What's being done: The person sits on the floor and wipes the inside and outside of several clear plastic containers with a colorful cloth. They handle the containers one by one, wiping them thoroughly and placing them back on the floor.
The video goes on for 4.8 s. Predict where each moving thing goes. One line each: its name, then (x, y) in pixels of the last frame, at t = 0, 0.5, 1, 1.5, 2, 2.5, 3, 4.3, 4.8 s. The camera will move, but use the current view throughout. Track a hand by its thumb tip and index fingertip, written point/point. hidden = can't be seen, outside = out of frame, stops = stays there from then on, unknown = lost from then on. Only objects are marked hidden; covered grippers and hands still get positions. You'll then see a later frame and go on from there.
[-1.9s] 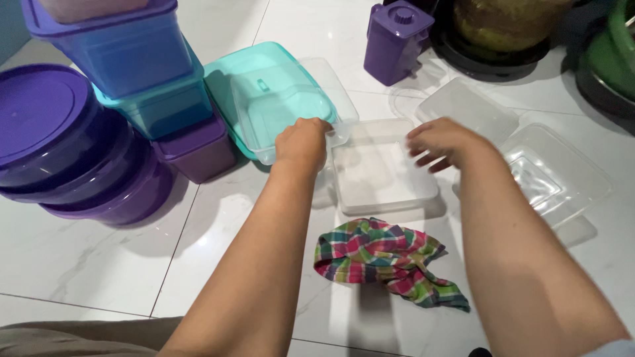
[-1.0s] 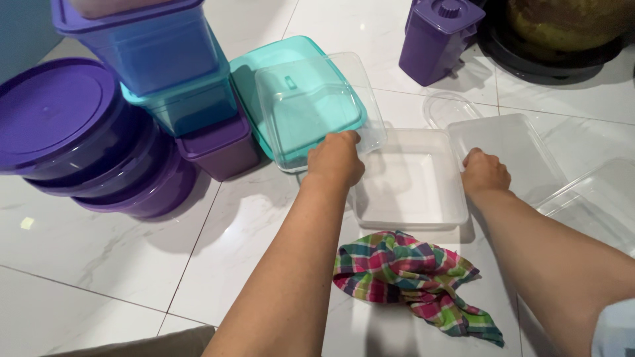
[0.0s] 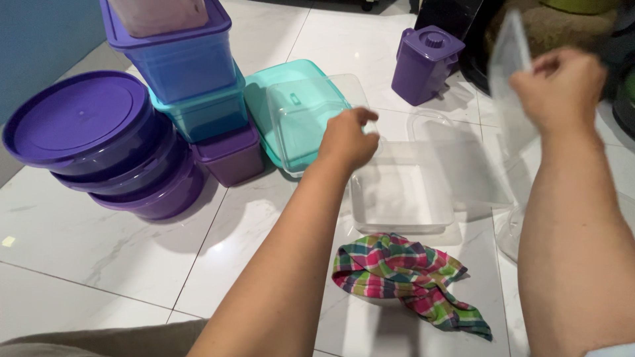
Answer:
shallow clear square container: (316, 121) (316, 121) (316, 121) (316, 121) (316, 121) (316, 121) (316, 121) (332, 119) (357, 114)
clear square lid: (514, 84) (383, 34) (412, 69) (447, 77) (495, 41) (471, 46) (437, 60) (335, 108) (328, 114)
left hand: (374, 134)/(375, 115) (320, 25)/(330, 26) (400, 11)/(398, 7) (434, 31)/(424, 28) (484, 51)/(465, 33) (394, 7)/(393, 6) (368, 82)/(391, 65) (302, 134)/(288, 115) (304, 141)/(297, 126)
right hand: (525, 79)/(533, 74) (420, 77)/(412, 65) (411, 50)/(415, 38) (450, 92)/(468, 69) outside/(544, 4) (523, 30)/(491, 26) (500, 33)/(477, 38) (396, 138)/(398, 137) (385, 139)/(389, 142)

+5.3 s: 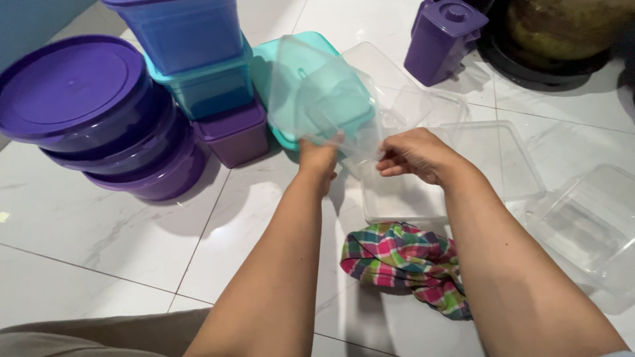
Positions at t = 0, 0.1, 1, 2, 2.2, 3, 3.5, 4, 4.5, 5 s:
shallow clear square container: (355, 99) (358, 97) (377, 86) (378, 77) (377, 74) (380, 99) (437, 80) (433, 77) (409, 68) (399, 64)
clear square lid: (322, 96) (322, 101) (378, 76) (377, 67) (375, 62) (381, 95) (440, 71) (435, 70) (409, 56) (399, 53)
teal lidded container: (310, 89) (310, 89) (310, 89) (310, 89) (310, 89) (310, 89) (310, 89) (302, 94) (302, 79) (310, 80)
left hand: (341, 135)/(311, 135) (357, 146)/(328, 133) (312, 85)/(319, 93) (331, 74)/(324, 92) (328, 79)/(332, 93) (298, 69)/(303, 88) (300, 135)/(301, 140) (290, 138)/(287, 142) (288, 143)/(288, 146) (285, 148)/(287, 153)
right hand: (383, 147)/(382, 154) (381, 147)/(378, 157) (450, 98)/(450, 97) (454, 85)/(446, 86) (454, 74)/(449, 87) (439, 101)/(427, 107) (475, 92)/(478, 107) (470, 85)/(481, 97) (438, 75)/(443, 88) (423, 78)/(426, 91)

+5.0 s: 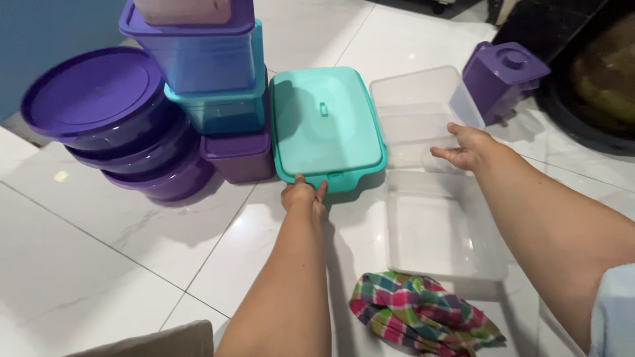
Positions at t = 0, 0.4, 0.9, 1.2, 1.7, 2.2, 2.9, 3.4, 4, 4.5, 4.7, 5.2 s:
shallow clear square container: (425, 114) (439, 123) (454, 134) stops
clear square lid: (425, 105) (440, 120) (454, 128) stops
small purple pitcher: (499, 81) (499, 81) (499, 81) (499, 81) (540, 89) (604, 120) stops
large clear square container: (442, 223) (442, 223) (442, 223) (442, 223) (442, 223) (442, 223) (480, 226) (439, 176) (398, 148) (447, 123) (474, 127) (494, 150)
colorful plaid cloth: (422, 314) (422, 314) (422, 314) (422, 314) (422, 314) (422, 314) (422, 314) (422, 314) (413, 297) (512, 89) (480, 111) (462, 149)
left hand: (299, 176)/(301, 181) (296, 175)/(304, 178) (376, 185)/(358, 204) (392, 180)/(377, 193) (410, 193)/(403, 199) (413, 218)/(398, 209) (419, 236)/(414, 232) (384, 172)/(381, 174) (352, 140)/(338, 145) (396, 112)/(395, 112) (439, 113)/(435, 115) (453, 131)/(457, 147)
right hand: (451, 126)/(453, 138) (457, 138)/(462, 145) (498, 138)/(511, 130) (518, 119)/(544, 86) (530, 102)/(537, 109) (510, 160)/(515, 170) (531, 202)/(537, 201) (524, 176)/(511, 198) (436, 336)/(422, 322) (591, 95)/(576, 69) (487, 143)/(480, 122) (472, 157)/(471, 113)

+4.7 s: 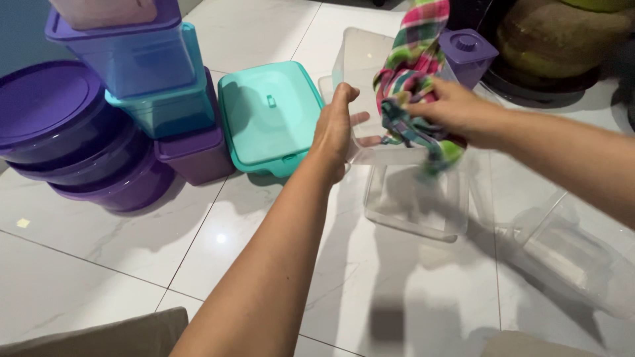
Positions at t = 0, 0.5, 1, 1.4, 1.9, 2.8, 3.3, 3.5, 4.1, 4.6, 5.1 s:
large clear square container: (397, 97) (418, 115) (416, 93) (434, 94) (433, 90) (428, 84) (418, 82) (421, 80) (404, 84) (383, 85) (382, 83)
colorful plaid cloth: (417, 87) (407, 124) (463, 140) (457, 136) (458, 141) (458, 130) (457, 151) (448, 174) (448, 155) (412, 118) (397, 114)
left hand: (354, 85)/(361, 90) (370, 100)/(385, 117) (377, 79)/(374, 92) (395, 91)/(386, 101) (384, 90)/(382, 94) (388, 88)/(384, 79) (357, 75)/(357, 69) (366, 75)/(355, 68) (350, 61)/(343, 60) (360, 75)/(346, 71) (334, 64)/(332, 72)
right hand: (404, 108)/(401, 92) (392, 122)/(388, 84) (412, 118)/(408, 69) (397, 108)/(394, 94) (397, 103)/(386, 76) (407, 77)/(405, 54) (411, 146)/(389, 146) (386, 141)/(367, 141) (397, 147)/(385, 132) (404, 148)/(373, 107) (409, 162)/(385, 130)

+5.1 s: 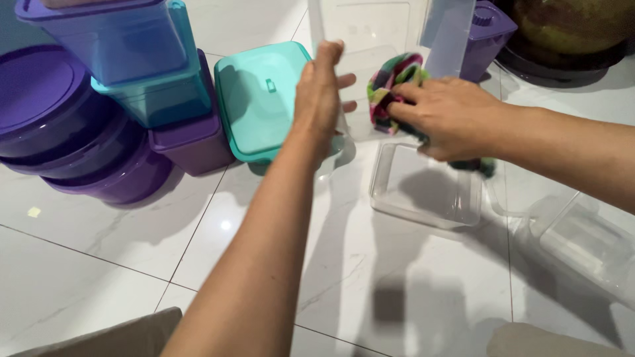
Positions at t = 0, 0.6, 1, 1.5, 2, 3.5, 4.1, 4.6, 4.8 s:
large clear square container: (392, 61) (382, 45) (384, 56) (428, 82) (414, 75) (382, 105) (390, 109) (387, 94) (380, 98)
colorful plaid cloth: (407, 97) (407, 106) (453, 43) (445, 89) (454, 85) (446, 85) (412, 91) (446, 91) (394, 50)
left hand: (338, 41)/(336, 51) (361, 51)/(349, 55) (362, 56)/(336, 83) (383, 71)/(378, 86) (378, 66)/(381, 76) (360, 23)/(367, 56) (343, 25)/(355, 54) (299, 46)/(326, 50) (295, 52)/(320, 51)
right hand: (420, 149)/(394, 114) (405, 135)/(382, 101) (442, 50)/(442, 20) (409, 93)/(404, 59) (433, 77)/(431, 41) (417, 42)/(415, 35) (391, 61)/(400, 56) (427, 32)/(422, 50) (396, 76)/(387, 67)

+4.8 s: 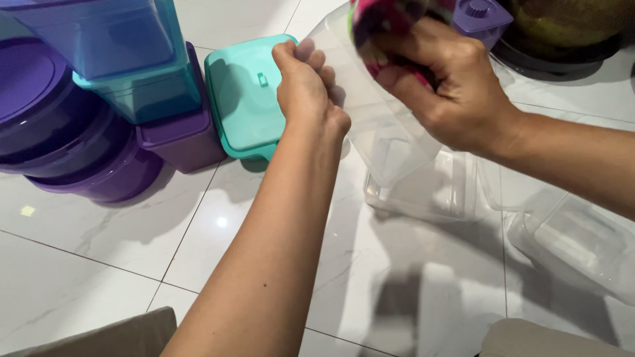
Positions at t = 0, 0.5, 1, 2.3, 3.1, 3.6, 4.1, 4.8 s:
large clear square container: (377, 89) (395, 73) (365, 43) (403, 93) (335, 77) (366, 146) (375, 146) (376, 144)
colorful plaid cloth: (392, 35) (403, 21) (412, 32) (502, 60) (482, 207) (395, 280) stops
clear square lid: (521, 178) (521, 178) (521, 178) (521, 178) (521, 178) (521, 178) (529, 167) (528, 135)
left hand: (288, 40)/(315, 39) (339, 49)/(357, 37) (307, 49)/(325, 19) (312, 4)/(340, 29) (310, 3)/(315, 25) (430, 159)/(421, 152) (408, 213)/(414, 186) (418, 170)/(414, 147)
right hand: (393, 64)/(384, 55) (387, 19)/(381, 27) (410, 84)/(401, 72) outside (435, 148)/(448, 168) (441, 148)/(438, 165) (488, 189)/(501, 190) (514, 128)/(522, 140)

